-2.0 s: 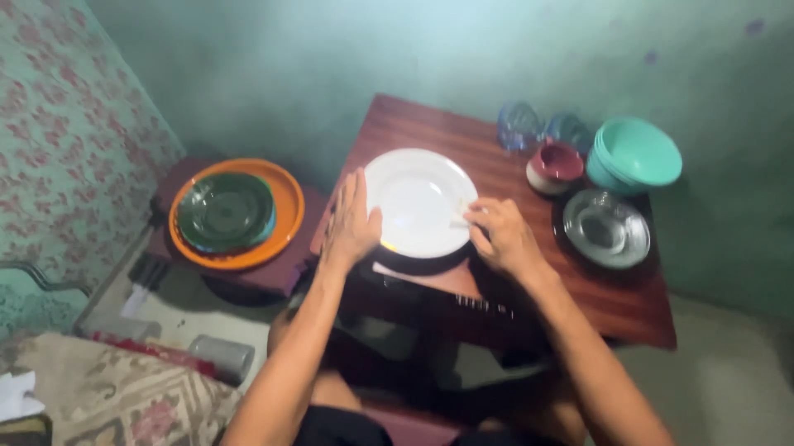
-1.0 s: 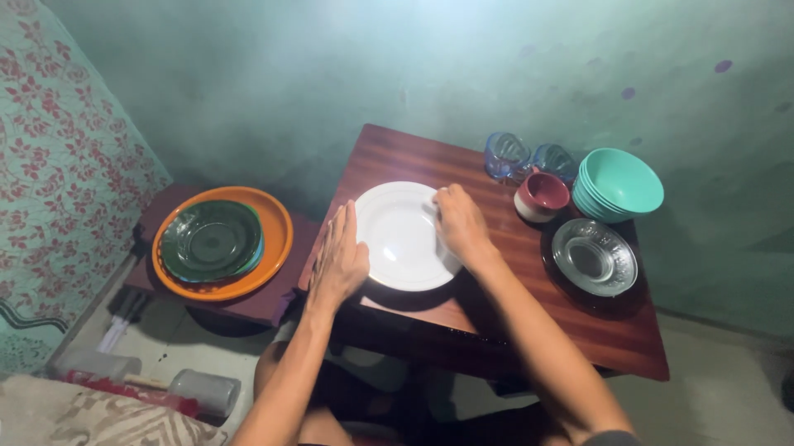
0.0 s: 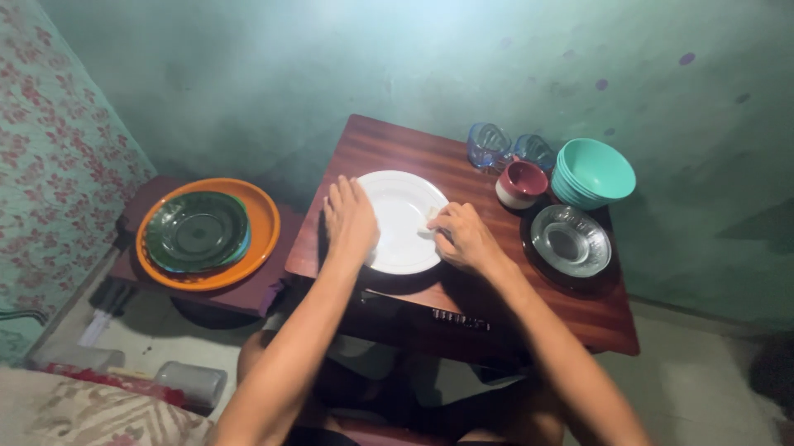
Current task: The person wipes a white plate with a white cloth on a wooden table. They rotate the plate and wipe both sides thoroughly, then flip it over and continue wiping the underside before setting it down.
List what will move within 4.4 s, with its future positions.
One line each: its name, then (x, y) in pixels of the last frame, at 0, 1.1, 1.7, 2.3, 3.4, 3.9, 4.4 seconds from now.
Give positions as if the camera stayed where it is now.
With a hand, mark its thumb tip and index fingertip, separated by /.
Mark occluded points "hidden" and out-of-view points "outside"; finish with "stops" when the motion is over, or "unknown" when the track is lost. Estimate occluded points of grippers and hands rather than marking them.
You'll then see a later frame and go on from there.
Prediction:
small white cloth: (431, 224) (414, 197) (429, 248) (399, 203) (368, 228) (421, 222) (367, 212)
left hand: (363, 217)/(352, 183) (375, 207)/(355, 173) (378, 210)/(359, 175) (375, 210)/(357, 176) (337, 195)/(347, 189) stops
right hand: (436, 237)/(431, 231) (419, 211)/(412, 203) (435, 256)/(426, 251) (404, 213)/(393, 198) (373, 235)/(371, 236) (429, 235)/(427, 230) (370, 223)/(361, 208)

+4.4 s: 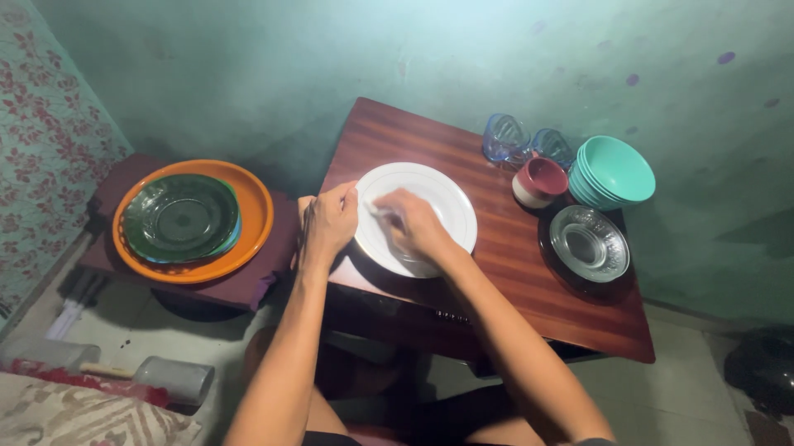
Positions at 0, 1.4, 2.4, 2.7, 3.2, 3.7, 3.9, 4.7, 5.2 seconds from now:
white ceramic plate: (414, 219) (409, 225) (396, 233) (396, 231) (401, 228) (404, 235) (402, 235) (420, 203) (442, 174)
small white cloth: (380, 211) (465, 216) (405, 197) (426, 222) (432, 219) (413, 228) (414, 219) (479, 210) (529, 197)
left hand: (353, 190)/(360, 184) (324, 203)/(320, 188) (381, 225)/(372, 191) (377, 222)/(368, 189) (378, 237)/(358, 203) (378, 218)/(378, 186) (368, 202)/(360, 180) (362, 174)/(363, 174) (363, 160)/(376, 159)
right hand: (383, 223)/(374, 206) (474, 224)/(470, 217) (410, 193)/(406, 195) (433, 231)/(433, 225) (443, 226)/(438, 217) (421, 238)/(416, 229) (420, 229)/(414, 222) (482, 208)/(474, 204) (526, 191)/(513, 181)

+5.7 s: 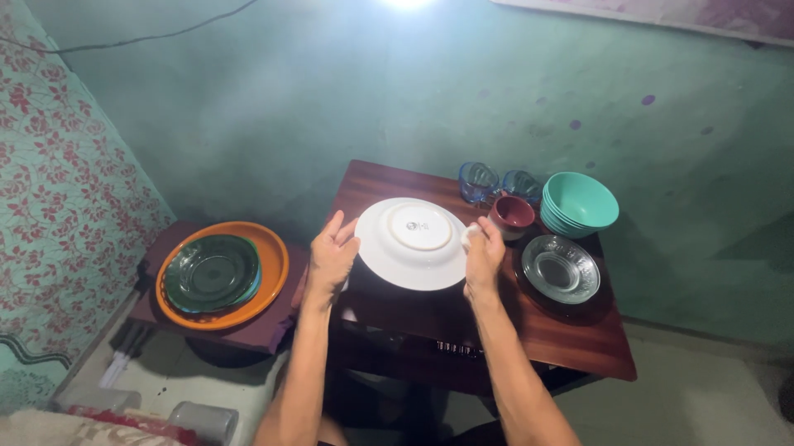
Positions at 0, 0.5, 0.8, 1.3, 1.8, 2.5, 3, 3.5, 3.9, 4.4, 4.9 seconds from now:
white ceramic plate: (412, 243) (394, 262) (393, 264) (390, 272) (388, 272) (390, 271) (390, 271) (385, 271) stops
small white cloth: (470, 235) hidden hidden hidden (457, 244) (453, 255) (453, 253) (427, 240) (396, 235) (414, 247) (420, 240)
left hand: (360, 245)/(339, 213) (381, 241)/(349, 234) (383, 251)/(352, 240) (393, 332)/(394, 264) (388, 333)/(395, 267) (392, 329)/(398, 269) (393, 329)/(398, 270) (393, 265)/(375, 232) (376, 265)/(376, 234) stops
right hand: (472, 228)/(481, 219) (444, 232)/(436, 228) (443, 233)/(435, 229) (442, 244)/(435, 248) (465, 229)/(460, 234) (455, 252)/(449, 237) (458, 250)/(453, 234) (427, 247)/(423, 231) (403, 238)/(390, 227) (402, 264)/(409, 241) (424, 252)/(418, 241)

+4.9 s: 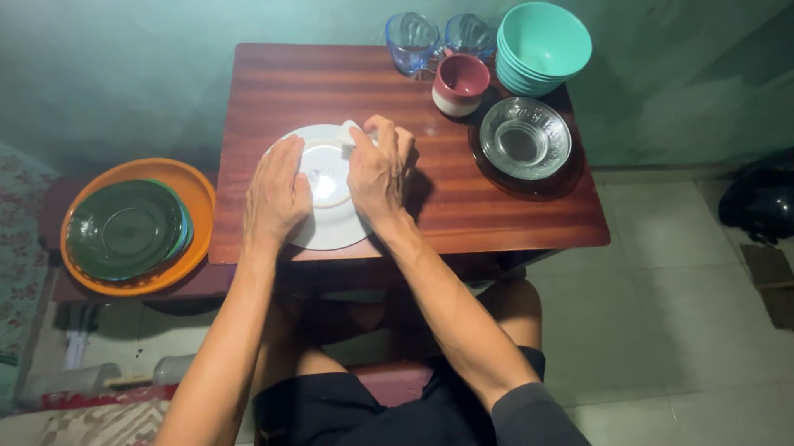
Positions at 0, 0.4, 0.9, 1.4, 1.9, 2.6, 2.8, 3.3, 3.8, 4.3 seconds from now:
small white cloth: (351, 134) (345, 144) (350, 134) (284, 135) (354, 163) (308, 127) (329, 120) (281, 160) (282, 122) (268, 135)
left hand: (303, 178)/(302, 142) (304, 177)/(302, 140) (300, 176)/(289, 137) (298, 177)/(289, 138) (294, 180)/(288, 142) (300, 165)/(266, 122) (339, 138)/(338, 113) (306, 198)/(288, 161) (301, 143)/(301, 120) (302, 156)/(293, 130)
right hand: (362, 148)/(351, 134) (346, 162)/(341, 138) (347, 157)/(340, 135) (300, 138)/(284, 133) (373, 184)/(360, 162) (362, 131)/(347, 96) (342, 143)/(347, 106) (346, 132)/(345, 101) (345, 130)/(341, 100) (345, 130)/(338, 99)

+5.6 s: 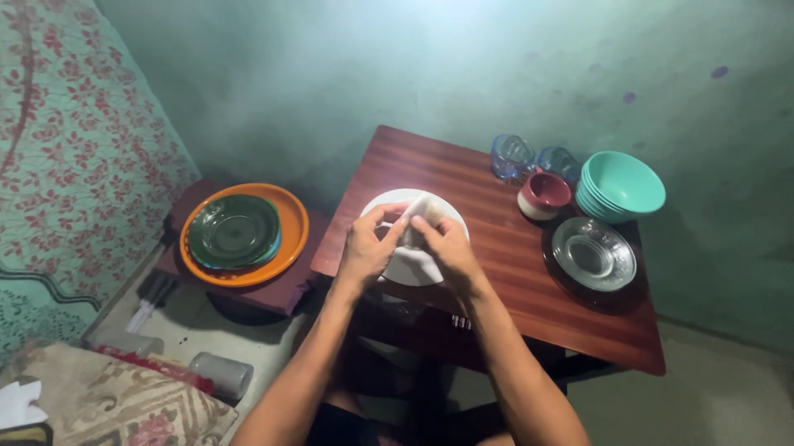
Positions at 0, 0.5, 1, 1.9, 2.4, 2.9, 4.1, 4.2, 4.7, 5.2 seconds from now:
small white cloth: (421, 216) (435, 229) (401, 197) (406, 199) (427, 221) (427, 212) (449, 234) (436, 227) (407, 242) (399, 229)
left hand: (405, 219)/(408, 203) (394, 221)/(397, 201) (389, 218)/(392, 198) (385, 217)/(390, 199) (384, 219)/(390, 200) (383, 218)/(388, 200) (368, 218)/(375, 198) (366, 225)/(378, 207) stops
right hand: (408, 218)/(406, 217) (441, 239)/(441, 220) (402, 198)/(395, 193) (416, 199)/(404, 194) (440, 224)/(425, 215) (432, 224)/(427, 207) (460, 246)/(453, 231) (444, 234)/(439, 221) (427, 272)/(410, 247) (409, 252)/(404, 231)

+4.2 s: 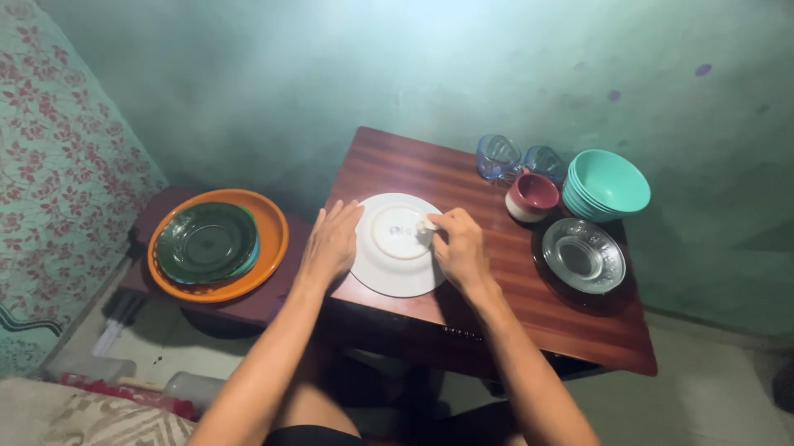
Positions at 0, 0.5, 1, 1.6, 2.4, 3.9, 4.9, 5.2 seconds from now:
small white cloth: (426, 228) (396, 245) (386, 231) (391, 242) (410, 248) (386, 195) (394, 204) (406, 201)
left hand: (351, 228)/(363, 208) (356, 228)/(369, 208) (356, 227)/(369, 209) (355, 225)/(368, 206) (355, 229)/(370, 207) (375, 228)/(374, 202) (378, 231)/(380, 205) (373, 218)/(366, 190)
right hand: (434, 234)/(429, 220) (418, 275)/(399, 249) (398, 254)/(392, 232) (415, 259)/(399, 239) (419, 264)/(411, 246) (400, 187)/(380, 195) (394, 192)/(385, 197) (434, 193)/(425, 175)

